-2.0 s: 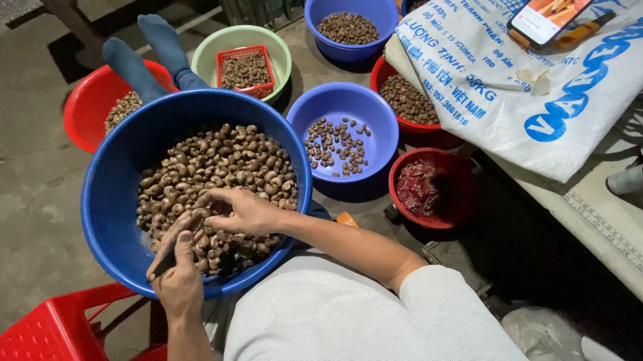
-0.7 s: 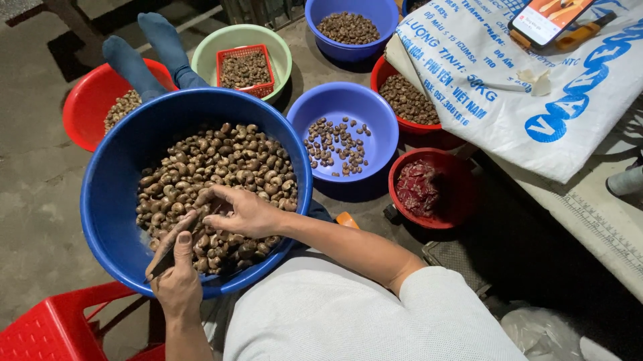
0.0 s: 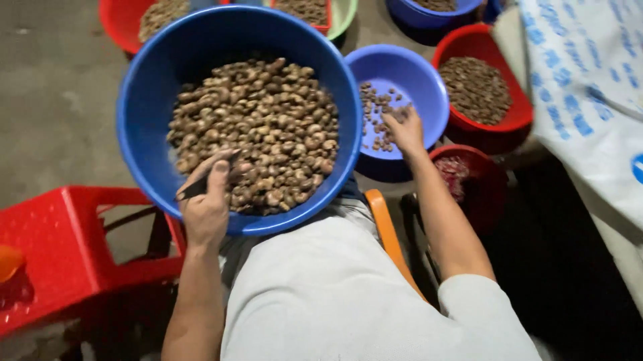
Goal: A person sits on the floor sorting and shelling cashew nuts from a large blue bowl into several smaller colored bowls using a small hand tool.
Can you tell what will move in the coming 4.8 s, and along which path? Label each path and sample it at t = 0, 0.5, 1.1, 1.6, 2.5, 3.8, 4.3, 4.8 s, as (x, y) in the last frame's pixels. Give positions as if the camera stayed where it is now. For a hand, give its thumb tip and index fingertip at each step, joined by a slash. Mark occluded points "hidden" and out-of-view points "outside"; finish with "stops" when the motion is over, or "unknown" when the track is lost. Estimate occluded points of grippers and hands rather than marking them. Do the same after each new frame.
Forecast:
small dark knife: (200, 185) (207, 183) (206, 183) (208, 184) (214, 189) (214, 189) (212, 187) (206, 182)
brown cashew nut: hidden hidden hidden (252, 144) (251, 157) (253, 159) (252, 157) (305, 110)
left hand: (223, 163)/(230, 153) (229, 166)/(236, 155) (229, 166)/(233, 156) (230, 165)/(233, 152) (239, 173)/(243, 159) (240, 174)/(245, 159) (237, 173)/(240, 159) (227, 163)/(227, 153)
right hand: (382, 115)/(394, 112) (359, 67)/(356, 55) (291, 151)/(284, 144) (260, 154)/(250, 144) (258, 169)/(246, 145) (259, 175)/(255, 140) (260, 174)/(255, 140) (302, 121)/(306, 97)

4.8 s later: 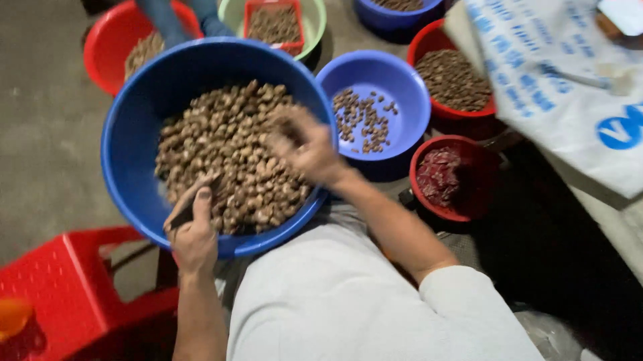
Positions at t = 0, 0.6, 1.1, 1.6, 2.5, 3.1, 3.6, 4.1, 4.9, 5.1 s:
small dark knife: (187, 213) (187, 216) (192, 212) (187, 213) (192, 216) (191, 218) (189, 217) (183, 219) (184, 220) (177, 222)
brown cashew nut: hidden hidden hidden (225, 162) (224, 185) (224, 186) (221, 178) (298, 100) hidden hidden
left hand: (205, 191)/(204, 182) (204, 193)/(209, 182) (211, 189)/(220, 176) (199, 190)/(209, 176) (206, 194)/(213, 179) (216, 193)/(219, 182) (210, 198)/(209, 185) (202, 196)/(204, 185) (204, 200)/(205, 188) (194, 200)/(197, 186)
right hand: (272, 139)/(272, 116) (378, 86)/(390, 69) (278, 152)/(276, 134) (233, 166)/(231, 160) (234, 189)/(224, 172) (233, 195)/(221, 176) (232, 189)/(223, 168) (298, 112)/(293, 85) (319, 68)/(317, 53) (244, 165)/(241, 161)

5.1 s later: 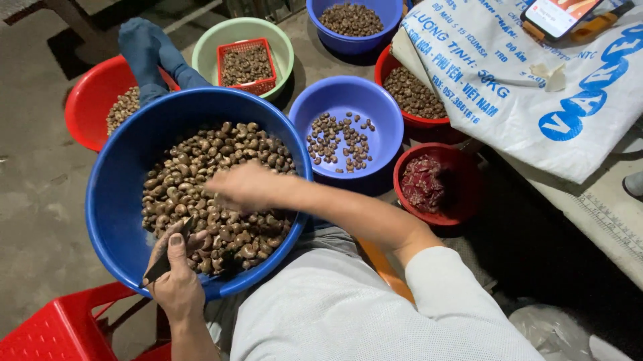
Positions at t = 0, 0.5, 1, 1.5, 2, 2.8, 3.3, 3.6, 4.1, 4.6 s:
brown cashew nut: hidden hidden (191, 216) (189, 216) (192, 223) (201, 212) (196, 216) (198, 216) (204, 213) (265, 140)
left hand: (177, 238)/(178, 225) (178, 239)/(179, 227) (178, 240)/(180, 225) (175, 242)/(175, 228) (173, 240)/(173, 229) (182, 228)/(184, 215) (180, 230)/(184, 214) (182, 229)/(187, 213) stops
right hand: (225, 198)/(221, 194) (231, 233)/(205, 230) (202, 222)/(184, 207) (199, 224)/(182, 206) (203, 230)/(187, 206) (213, 218)/(180, 185) (201, 216)/(171, 194) (200, 217)/(173, 194) (209, 226)/(197, 207) (262, 137)/(261, 128)

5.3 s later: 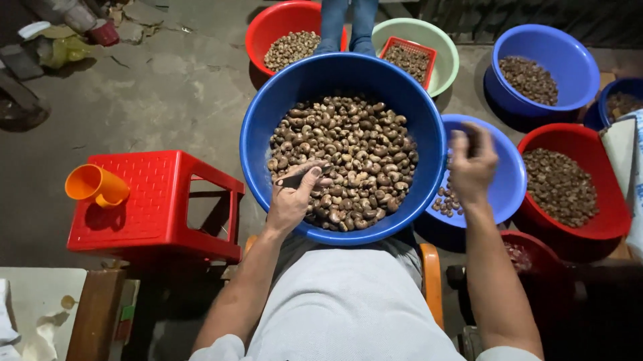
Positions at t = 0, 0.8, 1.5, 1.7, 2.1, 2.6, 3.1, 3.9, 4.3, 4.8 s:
brown cashew nut: hidden hidden (328, 168) (328, 165) (328, 166) (329, 167) (329, 171) (333, 168) (458, 135) hidden
right hand: (460, 133)/(462, 125) (330, 204)/(327, 189) (332, 171)/(328, 160) (333, 170)/(329, 159) (331, 172)/(328, 156) (335, 174)/(333, 158) (331, 178)/(332, 158) (337, 175)/(334, 165) (457, 137)/(458, 127) (474, 173)/(484, 166)

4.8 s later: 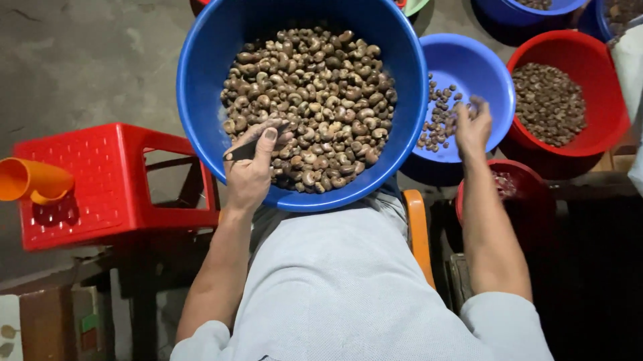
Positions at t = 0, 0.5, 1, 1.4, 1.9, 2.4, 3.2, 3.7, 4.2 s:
small dark knife: (247, 149) (255, 146) (250, 149) (252, 152) (256, 156) (254, 154) (261, 157) (250, 156) (252, 158)
brown cashew nut: hidden hidden (320, 97) (296, 116) (297, 127) (296, 125) (299, 130) (346, 95) hidden
left hand: (273, 134)/(280, 121) (277, 132)/(284, 119) (272, 128)/(282, 116) (272, 131)/(284, 116) (285, 135)/(294, 122) (279, 132)/(288, 118) (290, 138)/(295, 126) (269, 137)/(276, 128) (278, 144)/(280, 132)
right hand: (460, 107)/(470, 97) (361, 74)/(360, 63) (323, 106)/(325, 100) (307, 118)/(296, 105) (302, 137)/(292, 118) (300, 133)/(293, 110) (309, 135)/(293, 114) (343, 104)/(346, 74) (436, 120)/(438, 115)

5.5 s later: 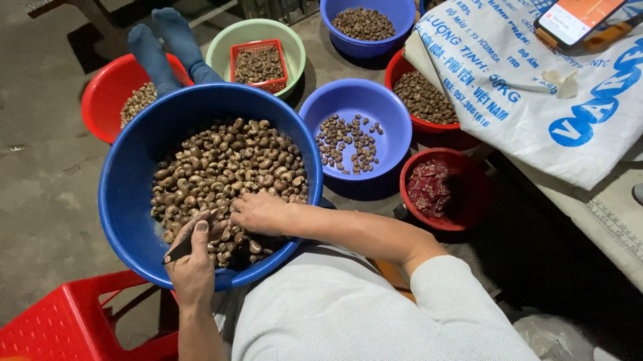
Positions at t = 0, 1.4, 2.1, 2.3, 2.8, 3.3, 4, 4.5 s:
small dark knife: (184, 248) (180, 243) (181, 243) (181, 245) (181, 244) (173, 250) (144, 193) (165, 176)
brown cashew nut: hidden (219, 204) (244, 169) (313, 114) hidden hidden hidden hidden
left hand: (202, 225)/(207, 215) (194, 219)/(199, 207) (197, 219)/(205, 209) (200, 220)/(206, 211) (192, 223)/(199, 209) (180, 223)/(191, 209) (152, 170)/(161, 162) (179, 154)/(183, 148)
right hand: (248, 221)/(241, 216) (226, 206)/(215, 196) (245, 174)/(237, 160) (315, 114)/(315, 107) (333, 116)/(337, 109) (218, 180)/(209, 170) (221, 173)/(223, 172) (211, 144)/(206, 141)

